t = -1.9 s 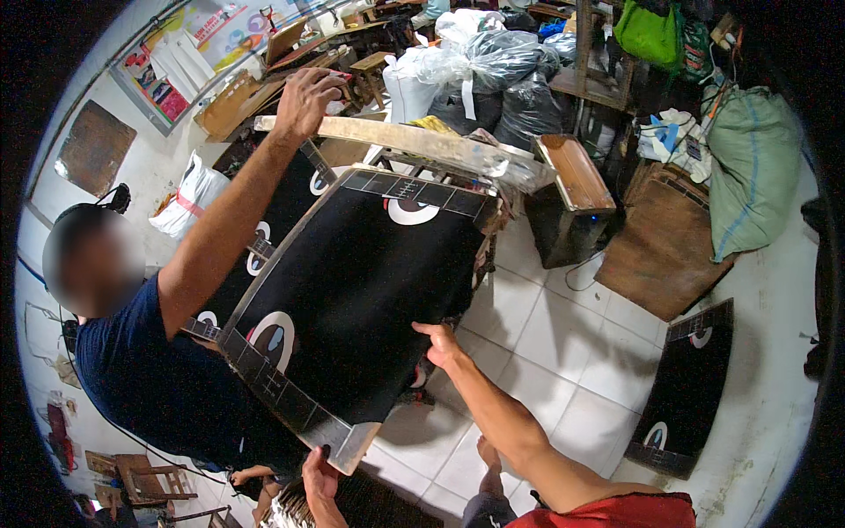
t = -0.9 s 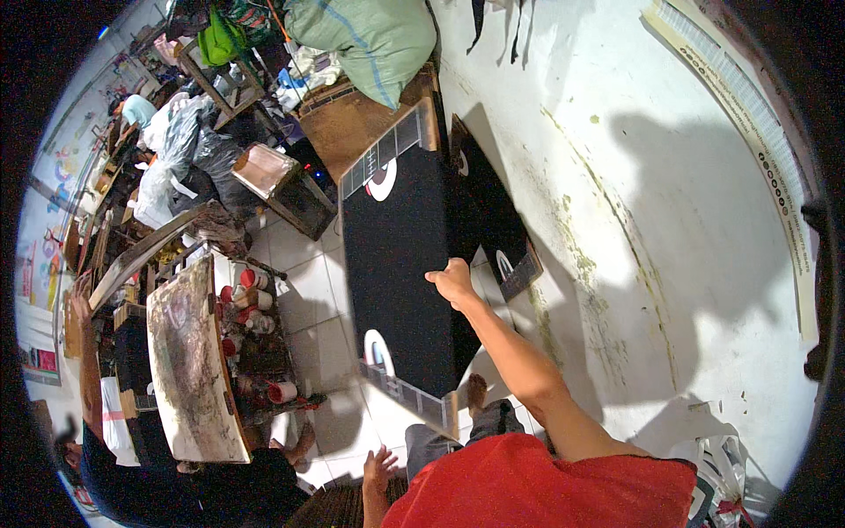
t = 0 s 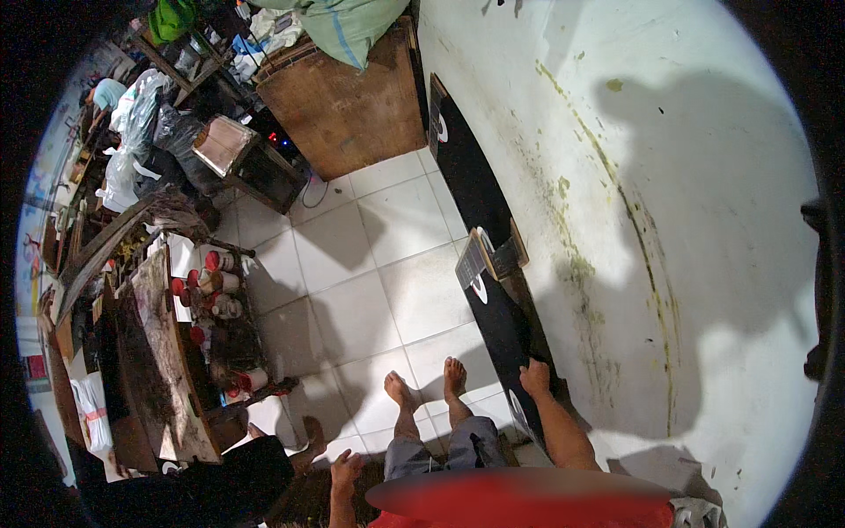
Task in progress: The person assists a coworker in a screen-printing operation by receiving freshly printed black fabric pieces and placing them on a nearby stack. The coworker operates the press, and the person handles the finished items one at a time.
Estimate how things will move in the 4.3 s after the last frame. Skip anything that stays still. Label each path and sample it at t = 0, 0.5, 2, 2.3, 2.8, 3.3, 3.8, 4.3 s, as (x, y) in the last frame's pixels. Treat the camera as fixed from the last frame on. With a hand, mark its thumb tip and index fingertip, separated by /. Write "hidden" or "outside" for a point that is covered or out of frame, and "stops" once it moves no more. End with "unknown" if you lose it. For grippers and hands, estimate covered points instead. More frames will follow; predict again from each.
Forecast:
board with printed black fabric: (508, 337) (520, 343) (527, 337) (513, 316) stops
left hand: (356, 455)/(350, 450) (367, 464)/(364, 462) (369, 462)/(366, 459) (371, 455)/(366, 449) (382, 471)/(384, 473) (387, 465)/(389, 464) (377, 460)/(382, 459) (381, 461)/(387, 462)
right hand: (522, 368)/(530, 363) (539, 375)/(544, 372) (549, 364)/(557, 356) (517, 368)/(524, 353) (486, 353)/(492, 342) (465, 340)/(468, 334) (471, 340)/(476, 338) (471, 345)/(475, 341)

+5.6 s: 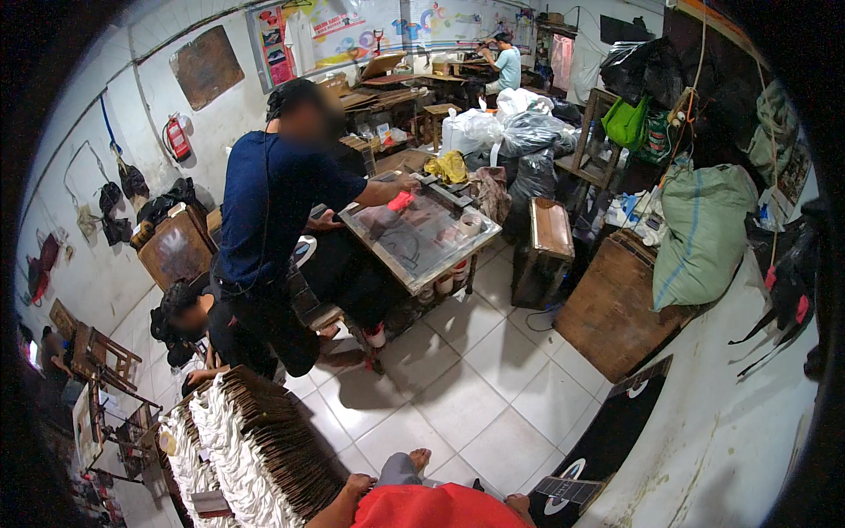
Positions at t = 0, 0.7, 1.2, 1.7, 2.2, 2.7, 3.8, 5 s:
board with printed black fabric: (350, 271) (350, 271) (350, 271) (350, 271) (350, 271) (350, 271) (350, 271) (363, 227)
left hand: (377, 482)/(376, 481) (339, 398)/(340, 402) (333, 369)/(332, 372) (319, 367)/(322, 369) (312, 348)/(311, 348) (349, 396)/(350, 402) (392, 435)/(392, 438) (287, 302)/(293, 305)
right hand: (504, 501)/(506, 502) (480, 461)/(484, 461) (468, 456)/(468, 460) (478, 412)/(478, 410) (456, 389)/(458, 386) (469, 437)/(471, 435) (526, 450)/(522, 450) (394, 252)/(396, 252)

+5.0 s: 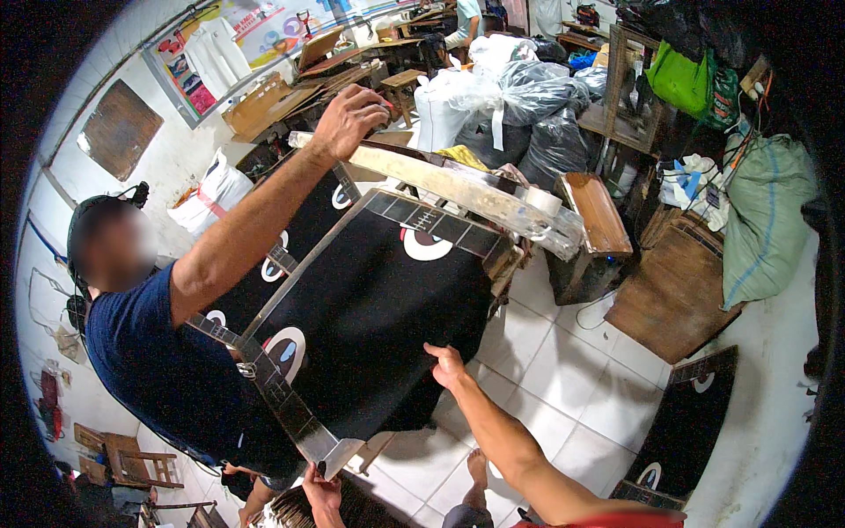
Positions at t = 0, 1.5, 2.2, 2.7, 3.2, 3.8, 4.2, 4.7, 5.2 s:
board with printed black fabric: (370, 321) (676, 426) (676, 454) (689, 428) (693, 424) (688, 431) stops
left hand: (312, 463)/(321, 462) (484, 526)/outside (551, 482)/(542, 479) (554, 506)/(550, 504) (553, 498)/(541, 495) (574, 478)/(561, 474) (522, 471)/(514, 470) (533, 471)/(527, 469) (523, 520)/(516, 515)
right hand: (428, 344)/(428, 339) (691, 436)/(691, 436) (693, 465)/(697, 458) (702, 441)/(705, 440) (706, 434)/(709, 434) (676, 473)/(684, 468) (639, 518)/(643, 516) (636, 521)/(639, 519) outside

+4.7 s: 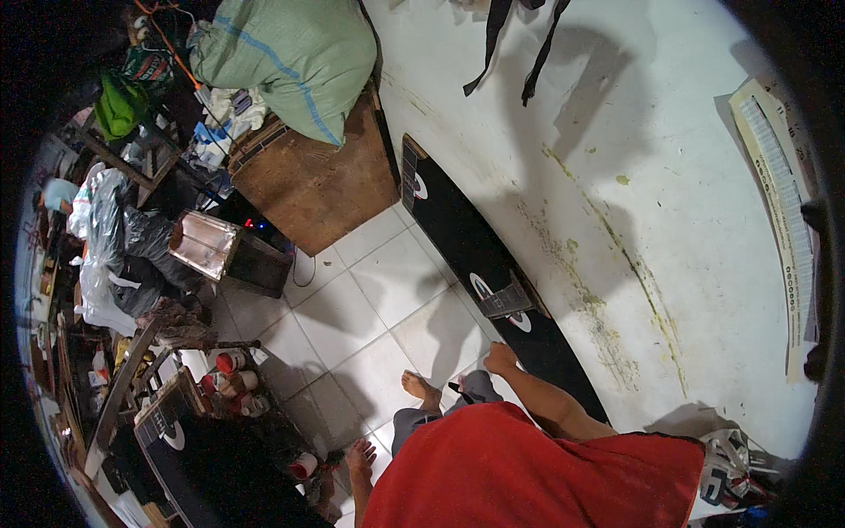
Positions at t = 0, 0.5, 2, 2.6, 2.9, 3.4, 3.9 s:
left hand: (362, 442)/(363, 440) (413, 461)/(410, 459) (391, 473)/(396, 469) (396, 475)/(400, 471) (409, 475)/(413, 472) (425, 476)/(427, 471) (424, 477)/(425, 473)
right hand: (491, 358)/(494, 351) (516, 363)/(519, 357) (462, 358)/(466, 358) (468, 361)/(473, 359) stops

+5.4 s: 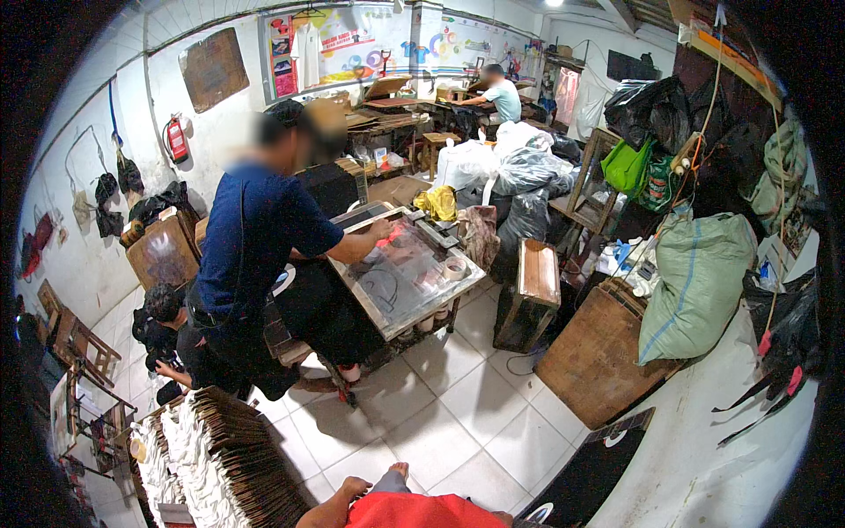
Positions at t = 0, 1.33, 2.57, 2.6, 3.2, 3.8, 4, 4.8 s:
board with printed black fabric: (330, 304) (330, 304) (330, 304) (330, 304) (338, 270) (363, 314) (414, 368) (543, 501)
left hand: (372, 485)/(370, 490) (328, 435)/(328, 438) (317, 419)/(318, 422) (309, 410)/(311, 411) (261, 342)/(264, 344) (276, 374)/(282, 371) (305, 419)/(312, 412) (308, 501)/(304, 494)
right hand: (483, 516)/(484, 516) (450, 493)/(447, 495) (454, 487)/(456, 485) (453, 486)/(454, 484) (361, 313)/(369, 319) (416, 374)/(419, 364) (476, 419)/(478, 410) (528, 510)/(529, 513)

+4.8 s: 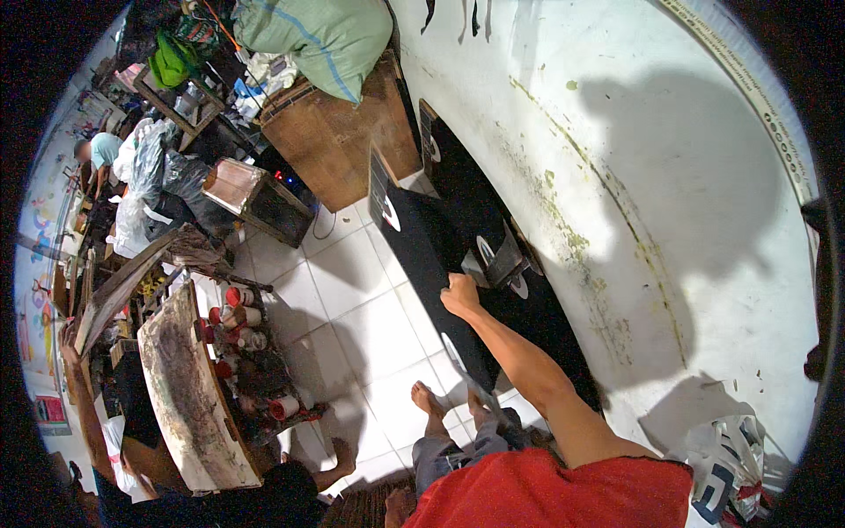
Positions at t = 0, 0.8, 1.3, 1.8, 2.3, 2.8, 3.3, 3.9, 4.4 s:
board with printed black fabric: (433, 277) (525, 336) (535, 324) (539, 317) (541, 316) (537, 320) stops
left hand: (405, 488)/(400, 486) (399, 470)/(394, 467) (399, 462)/(393, 459) (404, 470)/(401, 470) (404, 461)/(398, 459) (401, 471)/(396, 469) (397, 464)/(394, 463) (404, 461)/(398, 458) (403, 472)/(400, 471)
right hand: (448, 288)/(454, 287) (541, 369)/(545, 365) (553, 356)/(556, 352) (557, 349)/(562, 345) (561, 348)/(566, 344) (564, 348)/(568, 343) (565, 349)/(569, 345) (563, 346)/(570, 342) (559, 346)/(564, 346)

